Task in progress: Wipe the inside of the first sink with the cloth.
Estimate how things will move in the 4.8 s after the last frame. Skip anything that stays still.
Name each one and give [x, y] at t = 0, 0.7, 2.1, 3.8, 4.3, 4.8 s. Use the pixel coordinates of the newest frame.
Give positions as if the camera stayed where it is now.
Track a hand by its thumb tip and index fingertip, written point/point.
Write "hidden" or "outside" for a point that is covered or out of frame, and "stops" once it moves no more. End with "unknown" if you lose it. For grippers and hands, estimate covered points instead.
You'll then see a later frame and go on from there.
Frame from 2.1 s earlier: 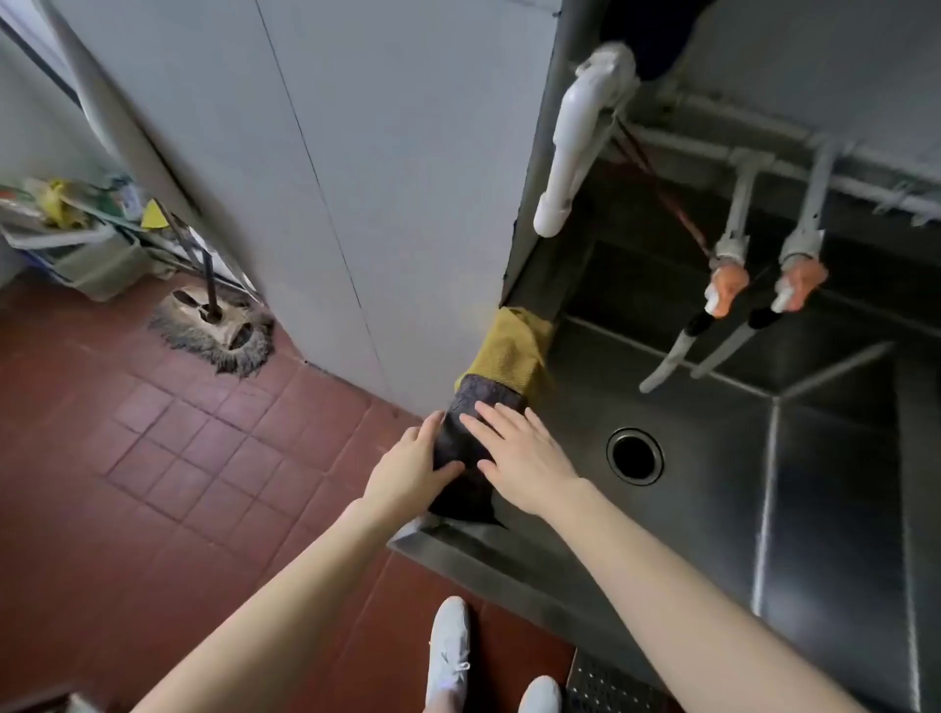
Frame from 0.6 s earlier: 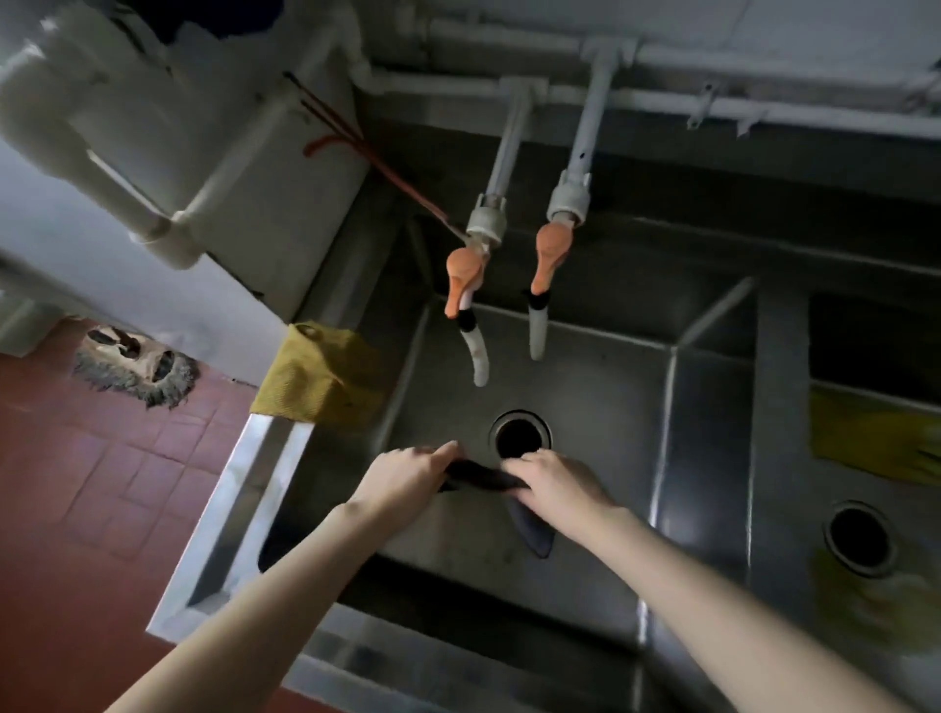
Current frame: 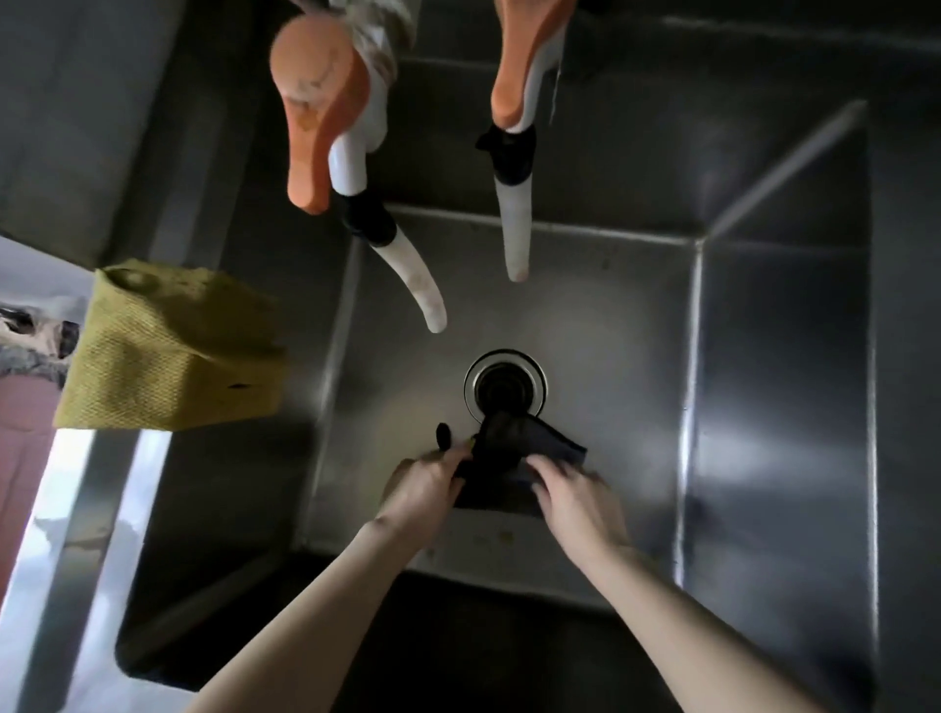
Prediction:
dark grey cleaning cloth: [507, 459] [483, 523] [372, 433] [389, 417] [437, 254] [523, 269]
left hand: [456, 479]/[471, 449] [382, 512]/[404, 455] [222, 516]/[229, 510] [286, 327]/[295, 300] [357, 314]/[365, 272] [434, 342]/[443, 288]
right hand: [540, 500]/[530, 466] [501, 583]/[460, 547] [383, 481]/[341, 453] [401, 472]/[368, 438] [426, 286]/[419, 246] [509, 297]/[507, 262]

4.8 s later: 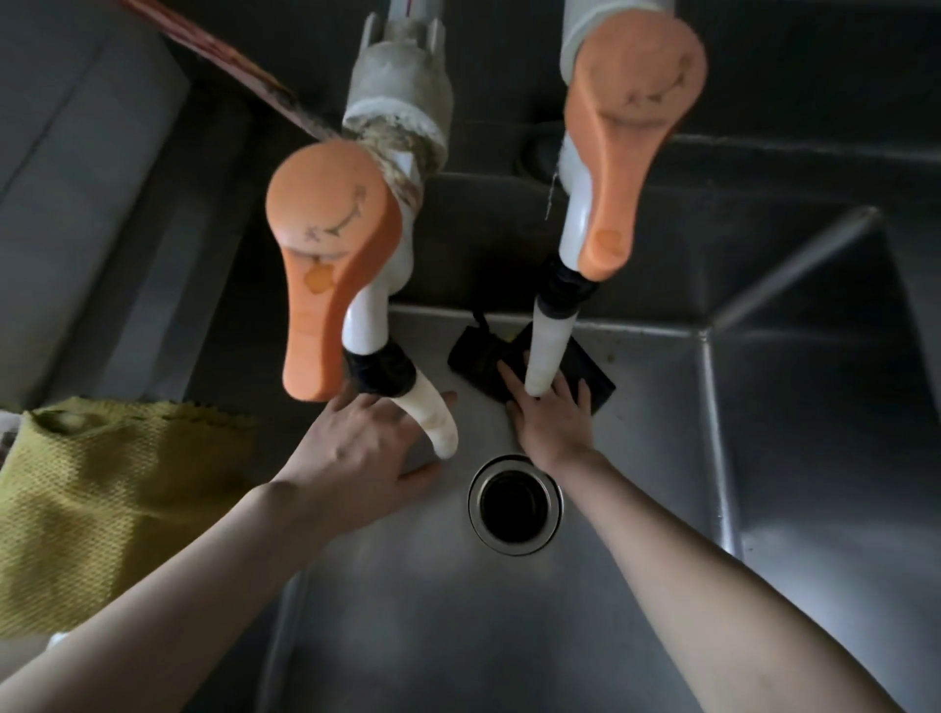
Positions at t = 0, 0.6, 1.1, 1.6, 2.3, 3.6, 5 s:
dark grey cleaning cloth: [526, 368] [493, 354] [620, 433] [633, 385] [604, 623] [677, 597] outside
left hand: [440, 468]/[448, 402] [475, 437]/[470, 421] [489, 487]/[479, 453] [568, 515]/[562, 459] [538, 675]/[546, 585] outside/[570, 631] outside
right hand: [513, 399]/[508, 361] [494, 383]/[481, 347] [601, 468]/[591, 427] [619, 409]/[610, 374] outside/[573, 660] [702, 637]/[653, 585] outside

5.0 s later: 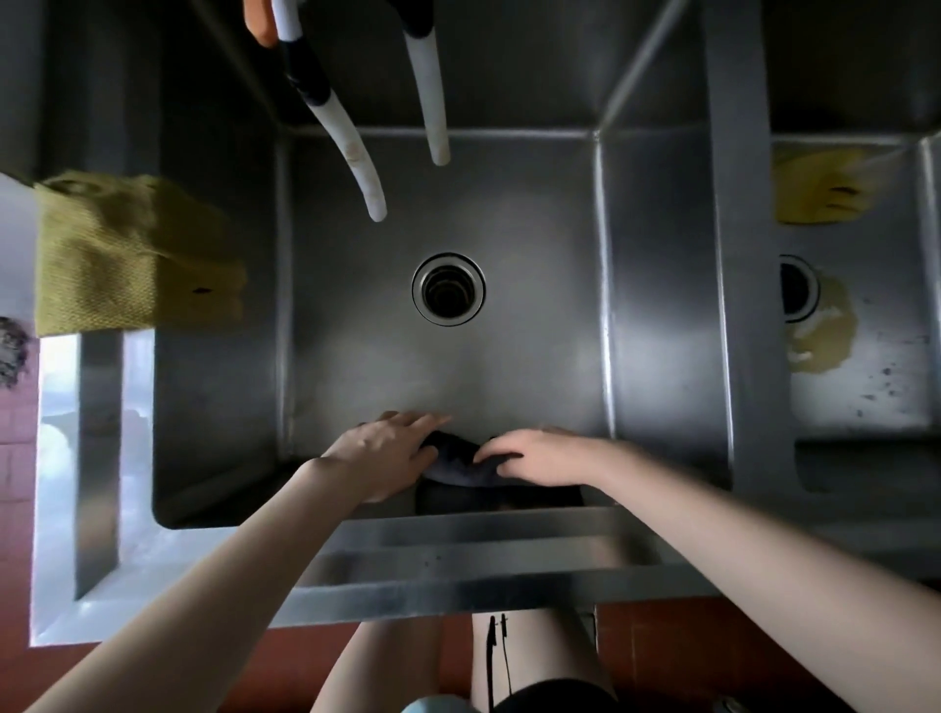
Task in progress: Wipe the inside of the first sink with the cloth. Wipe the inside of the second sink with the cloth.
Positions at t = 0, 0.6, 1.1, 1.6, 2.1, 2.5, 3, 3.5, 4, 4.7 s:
dark grey cleaning cloth: [478, 465] [474, 464] [561, 466] [562, 256] [557, 240] [570, 198] [546, 200] [519, 274] [541, 345] [859, 279]
left hand: [434, 447]/[450, 410] [448, 451]/[460, 435] [485, 367]/[485, 335] [508, 290]/[511, 245] [494, 281]/[506, 240] [486, 278]/[489, 246] [478, 250]/[481, 212] [466, 311]/[471, 278] [484, 361]/[487, 332] [768, 338]/[811, 258]
right hand: [499, 466]/[469, 458] [470, 464]/[451, 452] [571, 471]/[537, 456] [582, 271]/[559, 246] [533, 272]/[528, 221] [542, 233]/[547, 189] [526, 227]/[525, 182] [516, 309]/[488, 272] [555, 358]/[514, 331] [879, 347]/[871, 283]

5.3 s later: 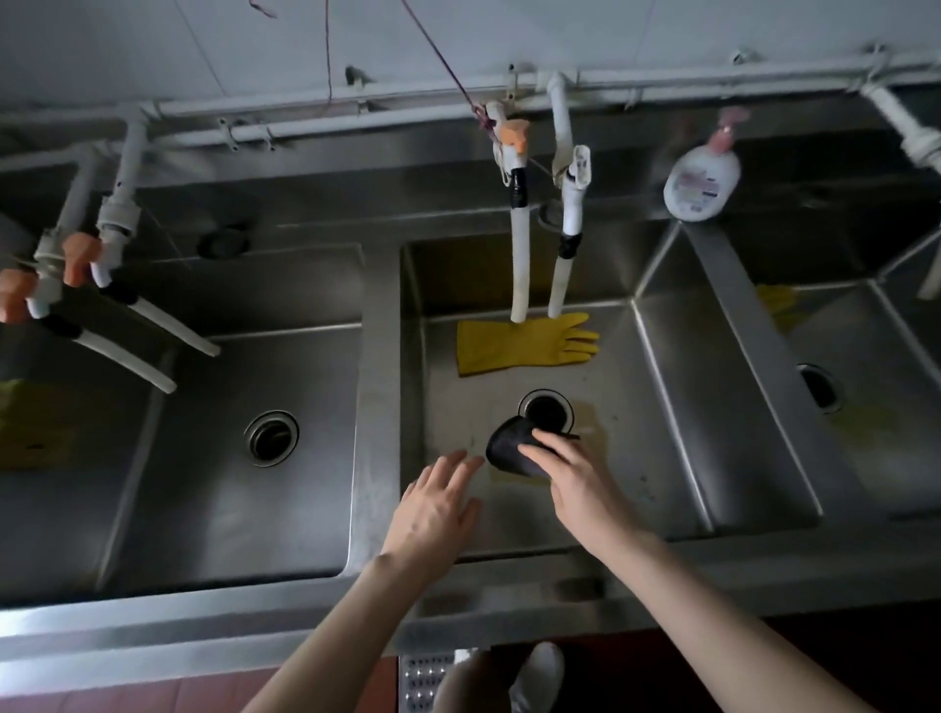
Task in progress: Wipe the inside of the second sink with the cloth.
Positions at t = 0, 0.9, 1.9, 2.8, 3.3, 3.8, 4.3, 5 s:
dark grey cleaning cloth: [522, 447] [515, 467] [503, 443] [465, 380] [471, 403] [466, 490] [528, 501] [498, 511]
left hand: [475, 503]/[478, 458] [489, 481]/[484, 448] [471, 464]/[463, 447] [444, 409]/[444, 396] [428, 422]/[431, 405] [430, 444]/[430, 427] [431, 460]/[430, 450] [427, 454]/[426, 451]
right hand: [564, 482]/[527, 447] [548, 485]/[509, 473] [509, 480]/[486, 468] [457, 412]/[437, 391] [469, 431]/[447, 409] [488, 545]/[446, 524] [552, 537]/[517, 536] [530, 552]/[487, 547]

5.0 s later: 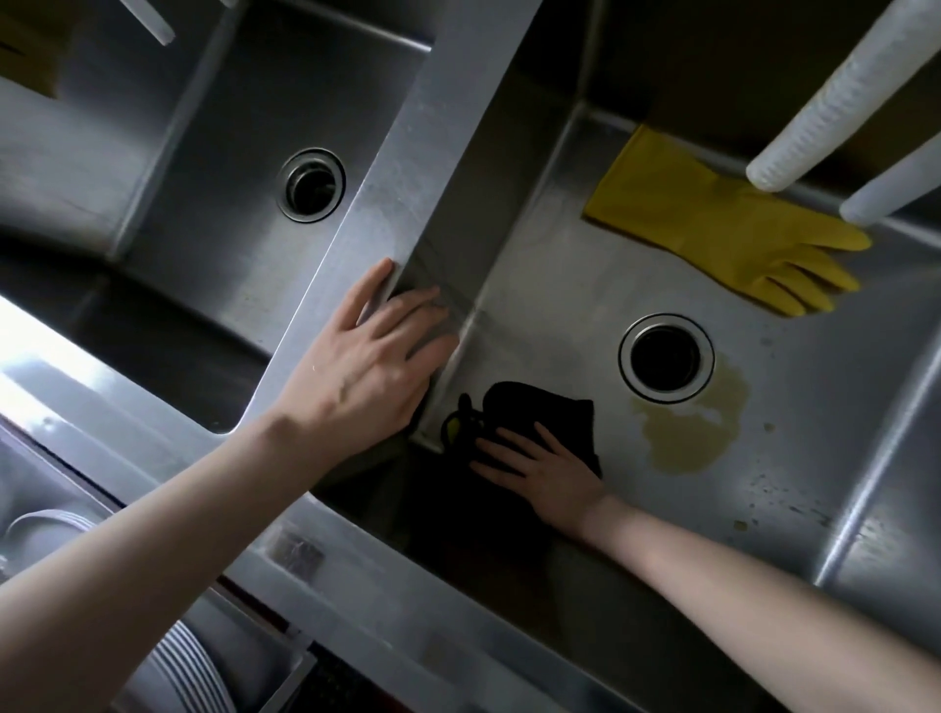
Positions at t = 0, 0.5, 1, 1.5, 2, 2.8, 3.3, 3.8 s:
dark grey cleaning cloth: [522, 434] [495, 419] [674, 507] [717, 407] [701, 461] [799, 484] [884, 351] [771, 522]
left hand: [429, 344]/[440, 331] [431, 354]/[450, 329] [604, 424]/[623, 380] [581, 418]/[597, 375] [582, 417]/[596, 372] [594, 419]/[605, 364] [636, 474]/[661, 429] [616, 506]/[646, 463]
right hand: [529, 501]/[483, 464] [481, 473]/[447, 448] [675, 589]/[623, 540] [688, 441]/[673, 378] [674, 516]/[662, 441] [737, 490]/[778, 448] [843, 377]/[875, 317] [771, 559]/[732, 498]

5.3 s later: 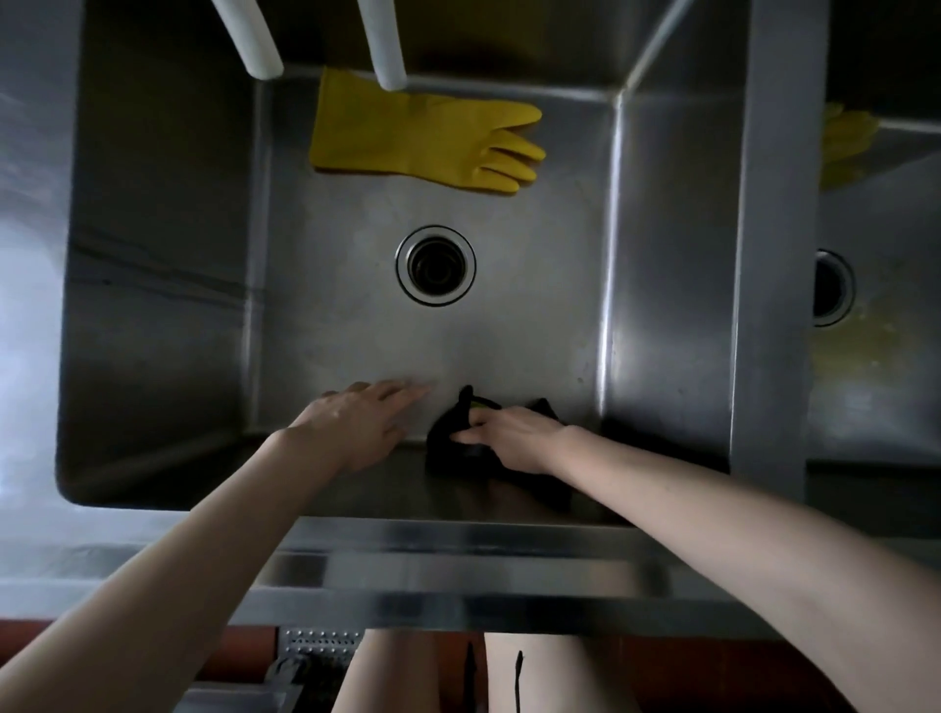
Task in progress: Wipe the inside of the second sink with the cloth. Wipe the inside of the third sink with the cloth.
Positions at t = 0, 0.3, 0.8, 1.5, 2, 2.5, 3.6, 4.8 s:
dark grey cleaning cloth: [485, 438] [482, 445] [476, 451] [568, 301] [578, 332] [554, 214] [489, 369] outside
left hand: [405, 422]/[432, 374] [418, 425]/[445, 376] [434, 414]/[460, 366] [479, 355]/[497, 318] [427, 390]/[458, 366] [426, 385]/[458, 364] [374, 385]/[412, 355] outside
right hand: [482, 444]/[448, 442] [480, 460]/[456, 457] [477, 445]/[470, 430] [551, 334]/[548, 281] [581, 351]/[574, 309] [539, 239]/[535, 189] [496, 379]/[485, 344] outside

